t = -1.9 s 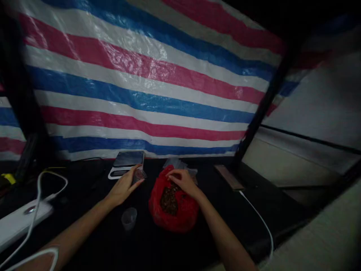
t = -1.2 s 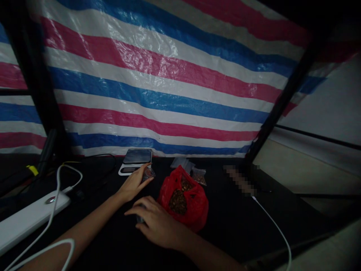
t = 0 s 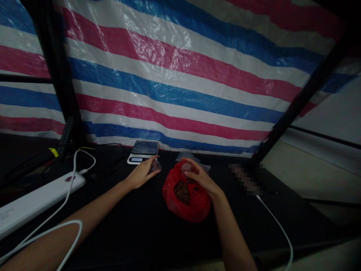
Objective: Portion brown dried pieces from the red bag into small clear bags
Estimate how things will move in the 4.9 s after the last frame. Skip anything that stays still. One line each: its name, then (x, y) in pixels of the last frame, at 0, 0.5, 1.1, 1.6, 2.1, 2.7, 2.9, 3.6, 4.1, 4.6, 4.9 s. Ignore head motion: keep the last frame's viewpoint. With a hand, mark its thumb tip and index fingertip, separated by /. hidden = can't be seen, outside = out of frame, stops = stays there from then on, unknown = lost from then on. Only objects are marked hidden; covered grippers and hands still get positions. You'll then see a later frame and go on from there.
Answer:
small clear plastic cup: (187, 169) (187, 181) (190, 181) (183, 191) (165, 193) (169, 161) (161, 155) (159, 164) (184, 163) (171, 167) (171, 166)
small clear zip bag: (156, 166) (157, 166) (158, 168) (167, 177) (158, 169) (155, 161) (157, 160) (157, 167) (150, 146) (153, 147) (148, 148)
left hand: (159, 171)/(160, 157) (160, 171)/(160, 158) (161, 174)/(162, 161) (169, 182)/(171, 170) (161, 171)/(162, 161) (157, 167)/(154, 151) (157, 168)/(154, 152) (160, 173)/(159, 157) (152, 146)/(148, 137) (161, 147)/(157, 135) (137, 152)/(131, 142)
right hand: (185, 173)/(182, 161) (185, 183)/(183, 175) (190, 188)/(187, 179) (179, 196)/(175, 186) (159, 197)/(158, 186) (169, 167)/(170, 158) (164, 160)/(163, 150) (167, 166)/(159, 160) (179, 164)/(181, 158) (173, 172)/(174, 160) (215, 163)/(223, 154)

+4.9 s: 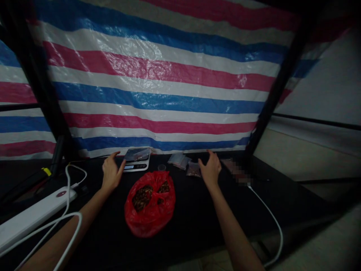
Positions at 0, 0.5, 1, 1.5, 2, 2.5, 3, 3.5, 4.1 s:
small clear zip bag: (139, 154) (139, 154) (139, 154) (139, 154) (144, 152) (150, 154) (160, 165) stops
smartphone with white cable: (236, 172) (235, 171) (218, 171) (204, 171) stops
left hand: (125, 160)/(119, 151) (123, 162)/(120, 156) (125, 163)/(121, 154) (127, 164)/(125, 155) (151, 155)/(147, 145) (153, 157)/(152, 151) (164, 169)/(164, 159) stops
right hand: (201, 159)/(208, 150) (234, 180)/(255, 174) (217, 179)/(231, 177) (181, 163)/(182, 162) (178, 168)/(181, 167) (179, 170)/(181, 168) (182, 168)/(182, 166) (180, 169)/(177, 168) (167, 160)/(166, 159)

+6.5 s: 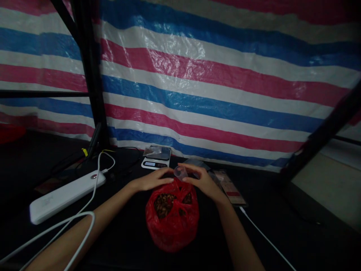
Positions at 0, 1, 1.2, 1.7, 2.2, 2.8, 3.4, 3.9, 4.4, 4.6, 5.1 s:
small clear plastic cup: (180, 173) (176, 187) (169, 191) (164, 196) (157, 205) (154, 208) (170, 185) (187, 168) (199, 158) (198, 158) (196, 160)
small clear zip bag: (155, 152) (155, 152) (155, 152) (155, 152) (155, 152) (155, 152) (159, 151) (161, 152) (185, 163) (185, 164) (185, 161)
red plastic bag of dried pieces: (172, 214) (173, 203) (171, 202) (166, 207) (160, 214) (156, 215) (159, 212) stops
left hand: (172, 181)/(178, 173) (161, 167)/(162, 169) (158, 164)/(159, 166) (151, 162)/(153, 163) (153, 162)/(155, 164) (157, 162)/(158, 163) (163, 154)/(160, 143) (163, 156)/(163, 147) (189, 169)/(193, 161) (190, 171)/(194, 162) (190, 167)/(192, 156)
right hand: (183, 180)/(180, 165) (178, 191)/(170, 184) (170, 196)/(163, 186) (166, 203)/(157, 193) (160, 210)/(153, 197) (154, 220)/(147, 203) (176, 191)/(167, 179) (193, 169)/(185, 161) (200, 159)/(204, 154) (201, 159)/(201, 154) (198, 161)/(202, 156)

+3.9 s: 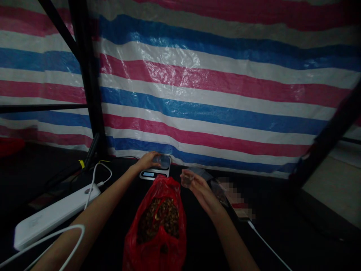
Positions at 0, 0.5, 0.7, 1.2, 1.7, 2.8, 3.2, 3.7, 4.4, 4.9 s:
small clear plastic cup: (187, 179) (200, 167) (198, 167) (196, 169) (193, 169) (185, 175) (162, 216) (166, 213) (166, 204) (172, 191)
small clear zip bag: (160, 160) (185, 173) (185, 174) (185, 171) (181, 174) (160, 163) (156, 162) stops
red plastic bag of dried pieces: (156, 227) (156, 227) (156, 227) (156, 227) (156, 227) (156, 227) (154, 242) (152, 241) (167, 217) (174, 202)
left hand: (162, 166)/(162, 156) (189, 180)/(193, 170) (190, 182)/(195, 171) (189, 178)/(192, 165) (187, 179)/(189, 170) (165, 168)/(172, 162) (164, 194)/(171, 196) (149, 197)/(149, 187) (156, 192)/(155, 185) (159, 182)/(162, 180)
right hand: (192, 180)/(184, 171) (200, 168)/(204, 162) (201, 168)/(201, 162) (198, 171)/(202, 165) (195, 172)/(197, 163) (187, 178)/(193, 161) (169, 224)/(163, 210) (170, 219)/(161, 209) (172, 209)/(160, 202) (175, 202)/(172, 190)

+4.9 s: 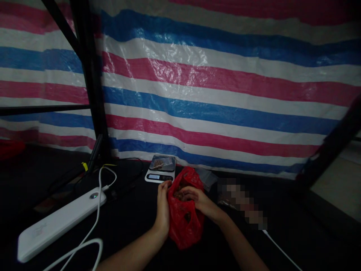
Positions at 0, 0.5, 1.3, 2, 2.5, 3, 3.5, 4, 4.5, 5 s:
small clear plastic cup: (180, 195) (192, 186) (193, 184) (208, 171) (206, 171) (208, 173) (212, 173) (204, 173) (208, 176) (208, 176)
small clear zip bag: (162, 163) (162, 163) (177, 170) (195, 180) (194, 180) (194, 185) (187, 166) (167, 160) (165, 161) (165, 162)
left hand: (166, 186)/(169, 184) (178, 192)/(181, 191) unknown
right hand: (184, 207)/(180, 194) (195, 191)/(190, 179) (200, 189)/(194, 177) (214, 173)/(211, 166) (212, 173)/(211, 163) (214, 172)/(207, 164) (217, 170)/(215, 166) (207, 175)/(208, 169) (212, 173)/(211, 170) (209, 176)/(212, 177)

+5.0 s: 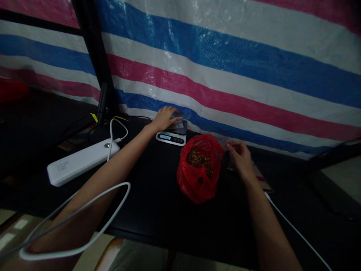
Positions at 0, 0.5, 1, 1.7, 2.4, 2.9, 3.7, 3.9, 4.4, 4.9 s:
small clear plastic cup: (226, 145) (227, 148) (226, 164) (227, 169) hidden hidden hidden hidden hidden hidden
small clear zip bag: (178, 123) (178, 125) (180, 124) (172, 112) (198, 147) (198, 154) (197, 155) (199, 157) (198, 159) (197, 160)
left hand: (181, 119)/(179, 114) (182, 123)/(180, 117) (182, 131)/(182, 117) (170, 108)/(172, 107) (198, 131)/(195, 140) (197, 138)/(194, 146) (196, 140)/(195, 144) (198, 144)/(197, 146) (201, 146)/(200, 149) (204, 150)/(202, 152)
right hand: (228, 145)/(230, 145) (225, 152)/(227, 141) (228, 170)/(222, 158) (236, 171)/(233, 157) (211, 148)/(208, 144) (209, 149)/(204, 148) (209, 148)/(204, 150) (209, 149)/(204, 148) (207, 149)/(202, 150) (204, 151)/(200, 152)

